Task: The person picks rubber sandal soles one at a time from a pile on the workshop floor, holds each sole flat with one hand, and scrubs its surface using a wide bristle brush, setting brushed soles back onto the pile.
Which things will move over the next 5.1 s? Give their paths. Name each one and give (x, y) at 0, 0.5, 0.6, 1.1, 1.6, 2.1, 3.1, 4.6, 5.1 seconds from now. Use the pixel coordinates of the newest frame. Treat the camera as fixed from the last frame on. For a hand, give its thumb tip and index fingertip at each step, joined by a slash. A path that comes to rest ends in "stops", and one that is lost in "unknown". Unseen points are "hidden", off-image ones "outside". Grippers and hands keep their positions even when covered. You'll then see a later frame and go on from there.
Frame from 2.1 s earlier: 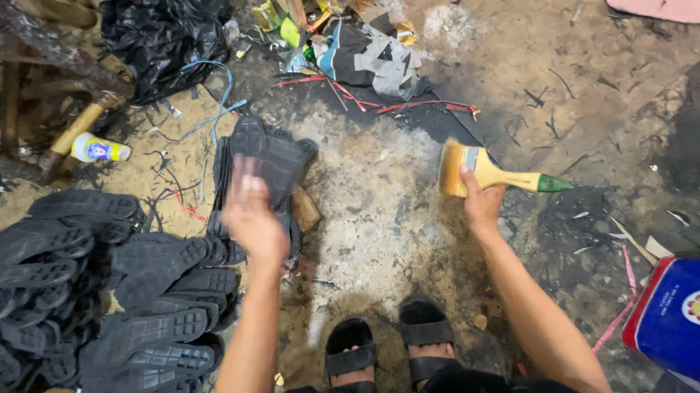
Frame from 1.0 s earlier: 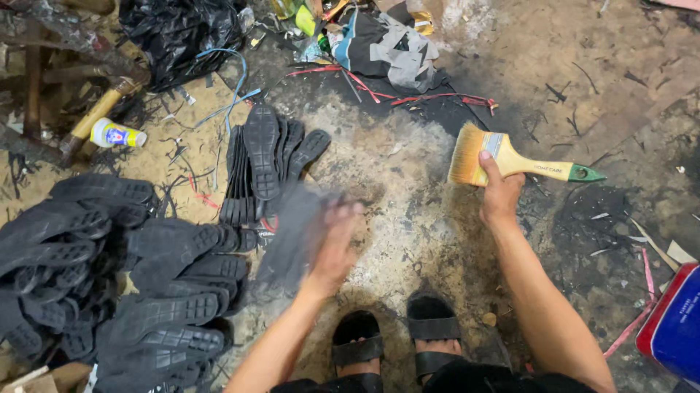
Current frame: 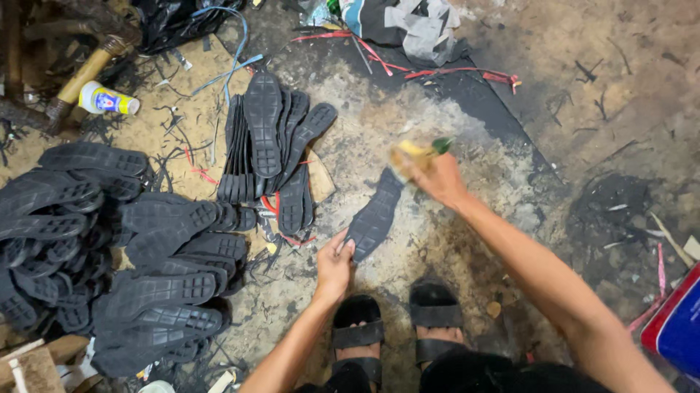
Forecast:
wide bristle brush with green-tipped handle: (418, 156) (497, 149) (484, 159) (403, 201) (485, 121) (490, 158) (460, 156) (389, 191) (425, 140)
black rubber sole: (374, 216) (411, 179) (408, 181) (411, 175) (412, 172) (416, 161) (165, 215) (167, 233) (167, 233)
black rubber sole: (264, 124) (264, 124) (264, 124) (264, 124) (264, 124) (264, 124) (264, 124) (385, 202) (387, 186)
left hand: (354, 239)/(354, 223) (393, 233)/(389, 209) (389, 251)/(388, 227) (385, 254)/(388, 227) (400, 230)/(392, 220) (355, 199)/(361, 191) (218, 219)/(214, 216) (388, 259)/(387, 245) (376, 259)/(378, 234)
right hand: (407, 161)/(417, 148) (465, 142)/(470, 142) (451, 158)/(457, 158) (408, 192)/(407, 183) (454, 124)/(458, 122) (463, 158)/(468, 154) (435, 156)/(440, 145) (388, 206)/(377, 194) (408, 160)/(413, 154)

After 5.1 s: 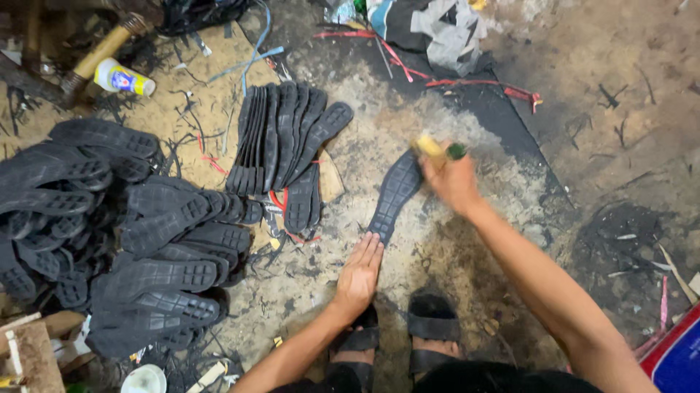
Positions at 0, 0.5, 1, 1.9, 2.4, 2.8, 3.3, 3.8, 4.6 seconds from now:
wide bristle brush with green-tipped handle: (437, 152) (400, 185) (491, 189) (456, 145) (448, 173) (485, 213) (509, 229) (530, 231) (383, 225)
black rubber sole: (395, 196) (393, 197) (399, 207) (402, 195) (402, 209) (355, 172) (404, 195) (393, 213) (377, 239)
left hand: (376, 269)/(380, 244) (378, 262)/(380, 241) (417, 181)/(402, 163) (381, 269)/(383, 242) (387, 249)/(373, 215) (330, 182)/(319, 180) (363, 230)/(377, 214) (310, 201)/(309, 183) (350, 267)/(350, 252)
right hand: (418, 171)/(424, 165) (397, 188)/(394, 169) (462, 179)/(470, 179) (431, 152)/(429, 141) (433, 167)/(440, 156) (468, 210)/(467, 208) (489, 226)/(487, 221) (511, 225)/(514, 217) (381, 227)/(391, 214)

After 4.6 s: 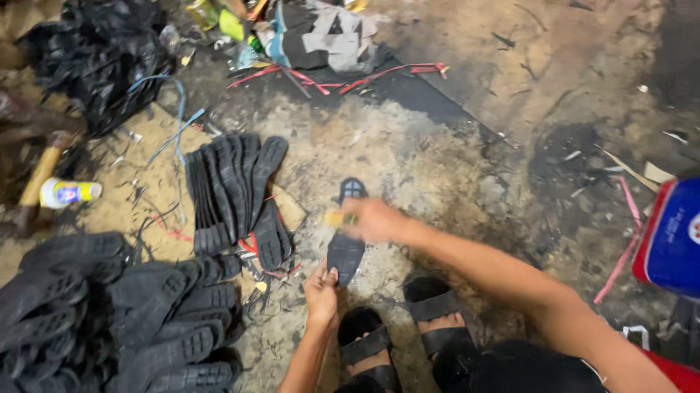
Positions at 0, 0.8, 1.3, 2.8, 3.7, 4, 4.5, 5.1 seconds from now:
wide bristle brush with green-tipped handle: (341, 218) (364, 217) (387, 141) (412, 157) (404, 153) (411, 153) (414, 169) (414, 165)
black rubber sole: (348, 235) (366, 173) (368, 153) (362, 177) (124, 312) (167, 295) stops
black rubber sole: hidden hidden hidden hidden hidden hidden (188, 200) (355, 193)
left hand: (335, 270)/(331, 256) (371, 262)/(361, 235) (362, 209)/(362, 193) (364, 231)/(352, 213) (159, 319)/(155, 309) (205, 265)/(212, 254) (200, 208)/(184, 209) (370, 248)/(356, 231)
right hand: (339, 221)/(345, 207) (361, 226)/(354, 210) (369, 152)/(372, 150) (391, 165)/(397, 161) (382, 162)/(387, 157) (387, 163)/(393, 162) (397, 181)/(410, 183) (390, 180)/(392, 177)

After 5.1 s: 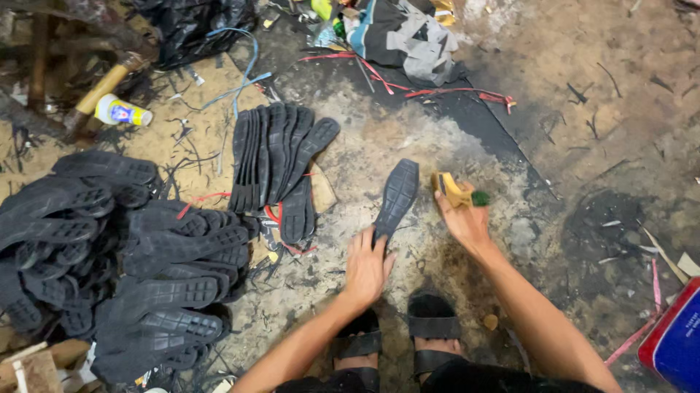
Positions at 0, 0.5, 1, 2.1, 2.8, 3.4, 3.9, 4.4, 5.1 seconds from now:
wide bristle brush with green-tipped handle: (457, 193) (409, 179) (383, 219) (526, 173) (381, 178) (451, 188) (499, 165) (509, 164) (487, 174)
black rubber sole: (395, 202) (389, 211) (394, 201) (405, 171) (369, 203) (375, 197) (34, 241) (269, 148) (386, 223)
left hand: (394, 258)/(384, 238) (381, 283)/(382, 258) (381, 282)/(382, 258) (391, 188)/(380, 170) (371, 270)/(368, 243) (374, 230)/(362, 216) (174, 224)/(118, 223) (267, 180)/(257, 164) (364, 251)/(361, 241)
right hand: (430, 201)/(432, 198) (402, 191)/(409, 182) (382, 219)/(385, 210) (503, 162)/(507, 161) (362, 204)/(365, 197) (425, 190)/(433, 188) (472, 160)/(486, 153) (483, 155)/(497, 141) (453, 176)/(459, 168)

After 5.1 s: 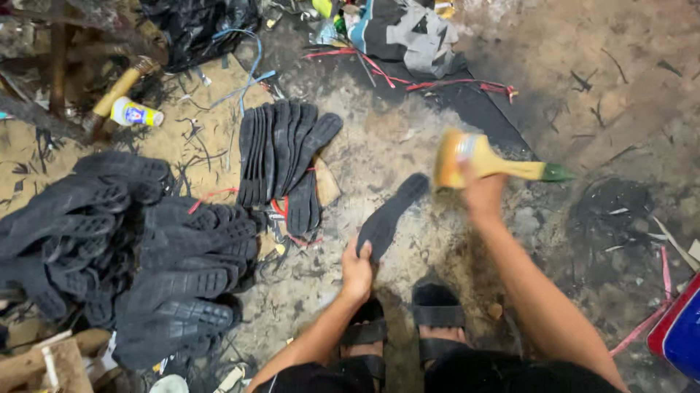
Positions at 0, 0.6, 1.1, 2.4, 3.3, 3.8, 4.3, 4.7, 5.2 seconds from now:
wide bristle brush with green-tipped handle: (488, 164) (467, 167) (401, 204) (471, 158) (482, 168) (430, 158) (397, 199) (427, 150) (515, 172)
black rubber sole: (390, 216) (409, 201) (399, 191) (179, 229) (188, 242) stops
black rubber sole: hidden hidden hidden hidden (397, 182) (393, 194) (397, 189) (394, 198) (413, 174)
left hand: (369, 243)/(367, 234) (391, 228)/(396, 209) (388, 267)/(387, 239) (255, 223)/(251, 213) (393, 225)/(380, 204) (383, 263)/(381, 234) (383, 260)/(382, 236) (385, 247)/(383, 230) (416, 164)/(406, 155)
right hand: (455, 166)/(461, 159) (444, 163)/(450, 161) (403, 205)/(404, 195) (446, 159)/(462, 148) (453, 171)/(460, 172) (414, 175)/(418, 172) (400, 202)/(398, 191) (410, 171)/(402, 162) (487, 161)/(506, 160)

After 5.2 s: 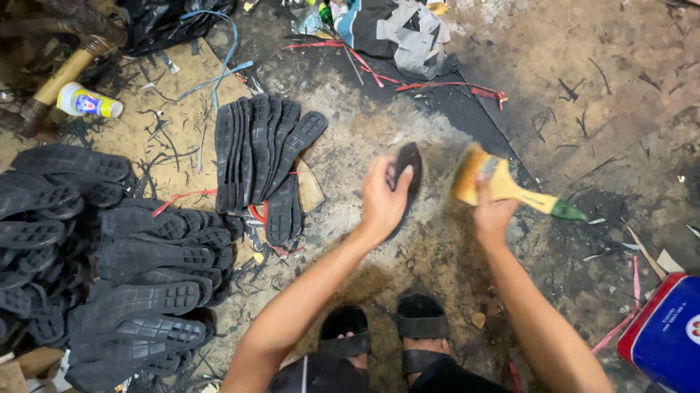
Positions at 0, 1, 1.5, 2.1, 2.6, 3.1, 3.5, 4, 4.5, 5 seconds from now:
wide bristle brush with green-tipped handle: (505, 186) (392, 184) (466, 176) (498, 166) (559, 145) (540, 147) (418, 199) (474, 176) (405, 137) (429, 148)
black rubber sole: (404, 186) (373, 210) (380, 200) (393, 211) (205, 180) (402, 214) (373, 239) (371, 187) stops
left hand: (407, 176)/(396, 166) (363, 277)/(362, 249) (367, 221)/(356, 210) (371, 249)/(385, 222) (226, 230)/(189, 204) (377, 250)/(391, 229) (359, 256)/(367, 245) (393, 250)/(389, 218) (366, 264)/(360, 236) (376, 241)/(362, 219)
right hand: (478, 174)/(496, 172) (380, 192)/(375, 180) (441, 167)/(447, 164) (479, 158)/(488, 146) (531, 133)/(548, 115) (513, 137)/(531, 124) (403, 213)/(412, 207) (447, 167)/(451, 169) (392, 159)/(392, 142) (411, 146)/(417, 143)

